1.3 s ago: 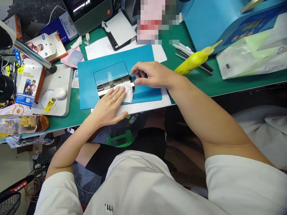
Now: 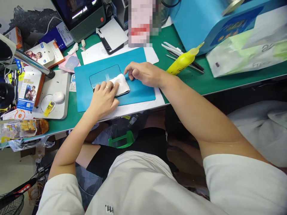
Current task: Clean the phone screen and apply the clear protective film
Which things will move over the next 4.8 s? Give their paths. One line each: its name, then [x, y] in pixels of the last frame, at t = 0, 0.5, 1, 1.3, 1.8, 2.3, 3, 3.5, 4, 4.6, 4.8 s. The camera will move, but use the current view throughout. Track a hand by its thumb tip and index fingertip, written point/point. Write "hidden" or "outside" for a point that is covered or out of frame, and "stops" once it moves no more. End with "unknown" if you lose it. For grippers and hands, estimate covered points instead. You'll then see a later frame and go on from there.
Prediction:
white cleaning wipe: [119, 85] [123, 83] [104, 95] [113, 95] [120, 84] [98, 91] [96, 100] [123, 86] [98, 98] [97, 97] [107, 91]
left hand: [114, 97]/[118, 87] [121, 92]/[122, 84] [103, 110]/[107, 97] [114, 110]/[116, 97] [133, 99]/[123, 86] [106, 101]/[102, 89] [113, 111]/[100, 94] [150, 105]/[130, 81] [114, 116]/[103, 94] [113, 118]/[103, 94] [126, 110]/[116, 87]
right hand: [133, 72]/[123, 78] [135, 70]/[124, 77] [134, 71]/[123, 77] [132, 71]/[123, 78] [135, 71]/[124, 79] [133, 70]/[122, 78] [133, 71]/[121, 77] [133, 71]/[120, 76] [134, 70]/[119, 75] [125, 97]/[118, 82] [125, 97]/[118, 83]

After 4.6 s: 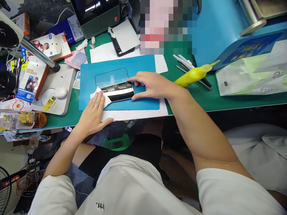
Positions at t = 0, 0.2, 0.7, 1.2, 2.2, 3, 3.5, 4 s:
white cleaning wipe: [100, 97] [111, 92] [112, 97] [119, 95] [124, 90] [98, 98] [112, 100] [118, 86]
left hand: [114, 121]/[107, 95] [128, 114]/[121, 90] [125, 116]/[119, 95] [136, 116]/[129, 93] [148, 109]/[136, 87] [112, 115]/[104, 94] [132, 119]/[126, 98] [138, 108]/[130, 85]

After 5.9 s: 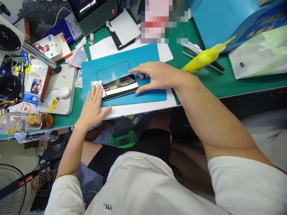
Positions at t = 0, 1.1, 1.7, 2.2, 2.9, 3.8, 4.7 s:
white cleaning wipe: [98, 88] [132, 78] [102, 87] [105, 95] [110, 82] [129, 79] [114, 93]
left hand: [111, 107]/[104, 86] [157, 101]/[141, 77] [116, 109]/[108, 87] [128, 120]/[117, 93] [131, 101]/[119, 78] [149, 101]/[138, 80] [126, 110]/[125, 92]
right hand: [132, 94]/[126, 75] [145, 73]/[127, 71] [132, 88]/[127, 73] [133, 93]/[125, 78] [133, 92]/[126, 76] [132, 93]/[126, 67] [133, 96]/[126, 62]

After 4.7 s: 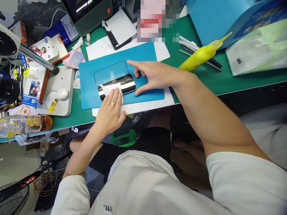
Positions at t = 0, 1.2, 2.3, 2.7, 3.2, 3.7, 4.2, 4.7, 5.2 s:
white cleaning wipe: [112, 93] [89, 93] hidden hidden [86, 82] stops
clear screen protector with black border: [111, 73] [111, 73] [111, 69] [115, 85] [117, 87] stops
left hand: [124, 110]/[123, 92] [88, 89]/[89, 94] [102, 76]/[106, 70] [114, 101]/[112, 76] [110, 100]/[113, 79] [107, 97]/[114, 79] [106, 98]/[113, 80] [106, 98]/[111, 81] [107, 98]/[110, 82]
right hand: [131, 96]/[123, 62] [124, 68]/[118, 62] [119, 57]/[113, 64] [126, 90]/[120, 70] [129, 92]/[121, 68] [130, 90]/[120, 68] [130, 97]/[118, 75] [128, 96]/[117, 77] [130, 93]/[120, 77]

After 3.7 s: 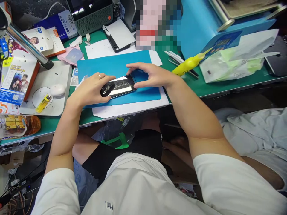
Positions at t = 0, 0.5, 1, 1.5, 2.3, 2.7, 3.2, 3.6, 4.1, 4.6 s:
left hand: [108, 96]/[116, 79] [108, 97]/[114, 80] [108, 97]/[112, 80] [109, 97]/[111, 81] [108, 97]/[110, 82] [108, 97]/[110, 84] [109, 97]/[110, 84] [109, 97]/[110, 87] stops
right hand: [132, 89]/[122, 68] [132, 96]/[119, 75] [130, 95]/[119, 77] [132, 92]/[121, 77] stops

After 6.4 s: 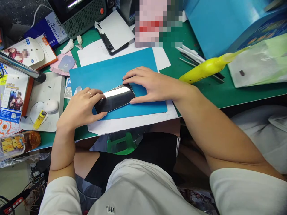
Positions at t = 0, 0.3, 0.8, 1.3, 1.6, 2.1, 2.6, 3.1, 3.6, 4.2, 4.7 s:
white cleaning wipe: [78, 91] [78, 91] [78, 91] [78, 91] [78, 91] [78, 91] [78, 91] [78, 91] [78, 96] [92, 97] hidden
left hand: [105, 110]/[105, 99] [106, 111]/[105, 99] [105, 111]/[105, 99] [106, 115]/[106, 93] [103, 110]/[105, 91] [99, 112]/[102, 91] [99, 111]/[99, 97] [100, 111]/[101, 86] [81, 104]/[80, 98] [88, 100]/[91, 101] [119, 96]/[120, 99]
right hand: [129, 105]/[118, 86] [129, 106]/[118, 87] [129, 105]/[119, 87] [129, 103]/[118, 86] [129, 109]/[118, 86] [128, 105]/[119, 87] [128, 107]/[118, 86] [126, 106]/[118, 86] [126, 94]/[117, 86] [128, 93]/[117, 87] [132, 91]/[120, 88]

